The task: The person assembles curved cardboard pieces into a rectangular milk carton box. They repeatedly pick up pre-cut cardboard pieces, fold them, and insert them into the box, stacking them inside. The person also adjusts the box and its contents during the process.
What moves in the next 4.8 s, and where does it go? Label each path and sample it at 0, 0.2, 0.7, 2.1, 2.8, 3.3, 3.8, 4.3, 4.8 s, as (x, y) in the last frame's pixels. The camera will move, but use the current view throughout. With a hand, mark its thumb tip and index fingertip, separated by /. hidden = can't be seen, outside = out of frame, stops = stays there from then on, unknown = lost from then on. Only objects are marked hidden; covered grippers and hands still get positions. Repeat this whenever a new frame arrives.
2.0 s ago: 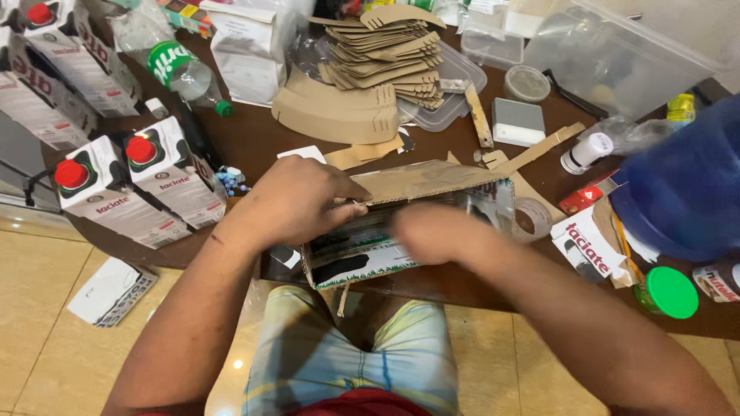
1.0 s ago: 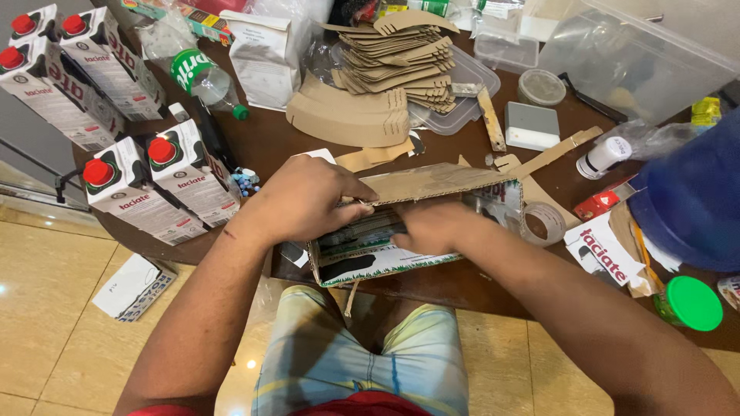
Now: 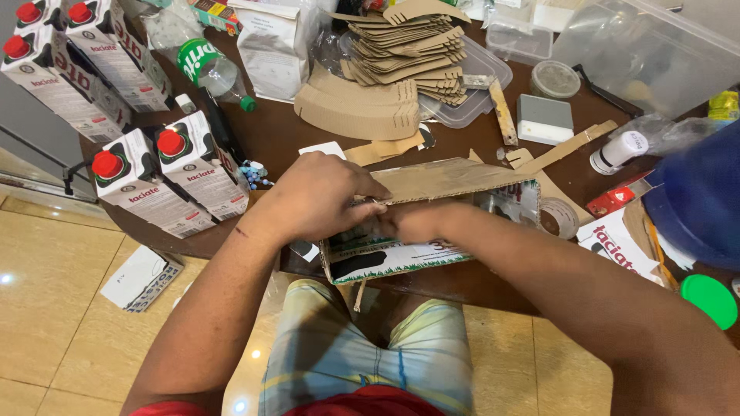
left hand: (376, 214)/(381, 198) (377, 217)/(381, 201) (377, 219)/(384, 203) (377, 201)/(379, 189) (377, 208)/(381, 193) (376, 212)/(384, 197) (373, 223)/(382, 206) (373, 228)/(384, 210) (376, 233)/(384, 216)
right hand: (384, 235)/(373, 230) (376, 232)/(381, 229) (379, 234)/(380, 229) (405, 232)/(407, 217) (377, 236)/(387, 226) (382, 213)/(382, 199) (358, 225)/(352, 215) (338, 231)/(325, 213) (345, 231)/(328, 215)

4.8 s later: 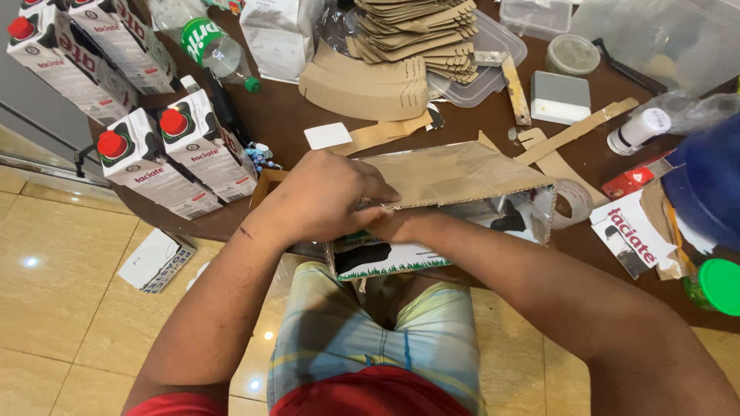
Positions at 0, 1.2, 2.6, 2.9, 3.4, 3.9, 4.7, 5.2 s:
stack of curved cardboard pieces: (363, 88) (363, 88) (372, 84) (375, 86) (375, 78) (483, 168) (424, 311) (419, 299)
left hand: (377, 217)/(387, 200) (377, 228)/(385, 208) (354, 108)/(367, 82) (355, 111)/(370, 81) (355, 113)/(369, 91) (453, 207)/(473, 157) (455, 233)/(457, 184) (443, 222)/(445, 182)
right hand: (350, 215)/(332, 200) (347, 237)/(339, 218) (492, 314)/(485, 283) (482, 315)/(484, 283) (485, 317)/(488, 281) (512, 158)/(534, 118) (439, 256)/(432, 210) (435, 244)/(422, 206)

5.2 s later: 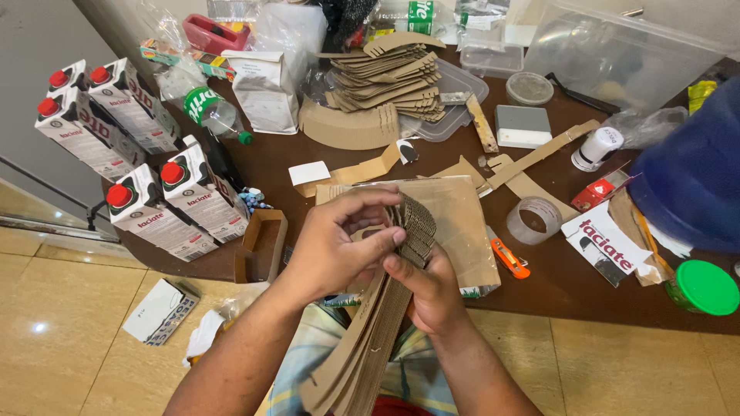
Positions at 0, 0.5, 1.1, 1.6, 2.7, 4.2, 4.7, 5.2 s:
stack of curved cardboard pieces: (382, 310) (403, 266) (451, 263) (425, 316) (382, 304) (411, 323) (426, 313) (449, 261)
loose curved cardboard strips: hidden (360, 309) (343, 133) (322, 158) stops
left hand: (396, 238)/(395, 204) (378, 199)/(376, 179) (368, 182)/(367, 143) (412, 269)/(428, 224) (386, 313)/(373, 259) (340, 335)/(339, 316) (345, 329)/(334, 313) (356, 262)/(360, 247)
right hand: (391, 258)/(383, 227) (416, 233)/(393, 210) (452, 248)/(447, 213) (401, 287)/(395, 270) (379, 330)/(392, 278) (432, 322)/(444, 302) (424, 310)/(434, 290) (451, 259)/(461, 242)

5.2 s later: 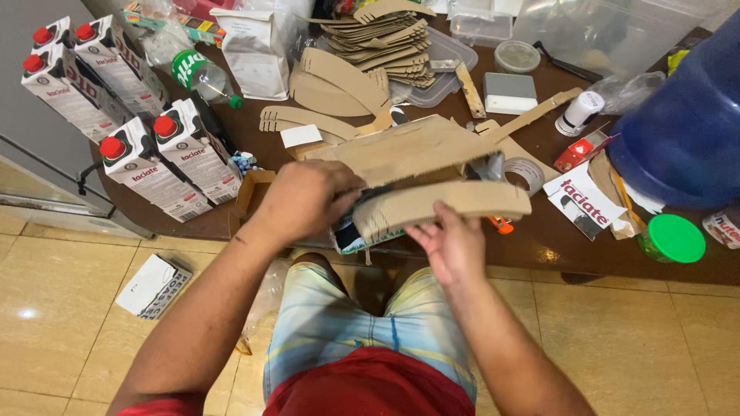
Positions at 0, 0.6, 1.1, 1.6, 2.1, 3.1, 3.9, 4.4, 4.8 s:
taped cardboard milk box: (399, 173) (412, 176) (413, 177) (412, 173) (405, 169) (405, 174) (400, 185) (405, 186) (365, 204)
stack of curved cardboard pieces: (439, 202) (423, 168) (413, 162) (401, 169) (384, 172) (387, 173) (367, 172) (379, 152) (379, 152)
left hand: (352, 200)/(356, 187) (360, 176)/(363, 164) (358, 178)/(361, 167) (357, 176)/(363, 166) (345, 166)/(349, 156) (341, 157)/(345, 148) (323, 149)/(333, 140) (324, 146)/(333, 134) (382, 198)/(401, 185)
right hand: (440, 207)/(450, 193) (398, 165)/(407, 154) (393, 155)/(397, 147) (381, 140)/(374, 141) (377, 152)/(374, 155) (378, 188)/(383, 186) (424, 191)/(428, 163) (496, 149)/(508, 129) (462, 202)/(478, 157)

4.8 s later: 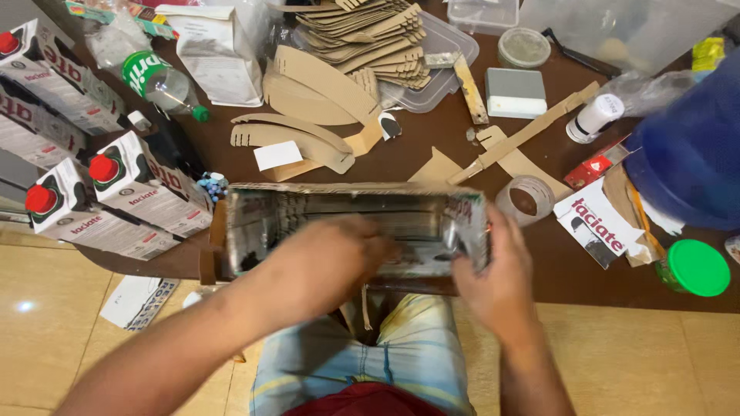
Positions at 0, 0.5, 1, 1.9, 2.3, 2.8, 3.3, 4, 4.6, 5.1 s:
taped cardboard milk box: (356, 231) (349, 230) (347, 229) (347, 234) (336, 236) stops
stack of curved cardboard pieces: (361, 217) (349, 222) (348, 219) (344, 227) (342, 231) (357, 222) (357, 223) (359, 224) (344, 221) (348, 225)
left hand: (367, 267)/(391, 247) (407, 231)/(420, 211) (415, 231)/(425, 215) (424, 251)/(431, 234) (380, 244)/(377, 239) (366, 237)/(349, 208) (353, 237)/(339, 222) (341, 222)/(340, 226) (382, 228)/(384, 226) (367, 250)/(353, 238)
right hand: (465, 256)/(485, 203) (448, 274)/(475, 217) (450, 272)/(470, 222) (456, 257)/(480, 202) (460, 230)/(440, 200) (456, 224)/(436, 198) (459, 228)/(437, 201) (459, 229)/(437, 202) (458, 225)/(434, 200) (457, 223)/(436, 199)

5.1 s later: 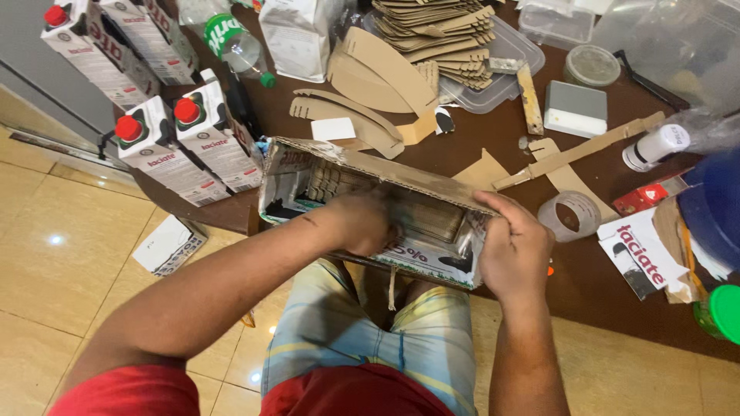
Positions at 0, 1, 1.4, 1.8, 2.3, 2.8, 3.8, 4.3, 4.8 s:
taped cardboard milk box: (376, 213) (385, 192) (388, 187) (387, 188) (392, 171) (393, 171) (376, 205) (376, 212) (361, 206)
stack of curved cardboard pieces: (387, 208) (392, 201) (383, 190) (383, 189) (390, 185) (393, 186) (373, 197) (359, 200) (333, 201)
left hand: (401, 236)/(387, 223) (366, 212)/(356, 210) (334, 193)/(329, 190) (324, 176)/(329, 176) (354, 167)/(354, 167) (349, 167)/(348, 169) (316, 249)/(341, 231) (319, 258)/(344, 241) (325, 266)/(350, 241)
right hand: (500, 222)/(481, 196) (436, 224)/(442, 221) (445, 226)/(449, 225) (445, 218)/(448, 220) (435, 190)/(436, 192) (440, 199)/(442, 198) (420, 272)/(408, 238) (351, 227)/(334, 189) (362, 209)/(341, 199)

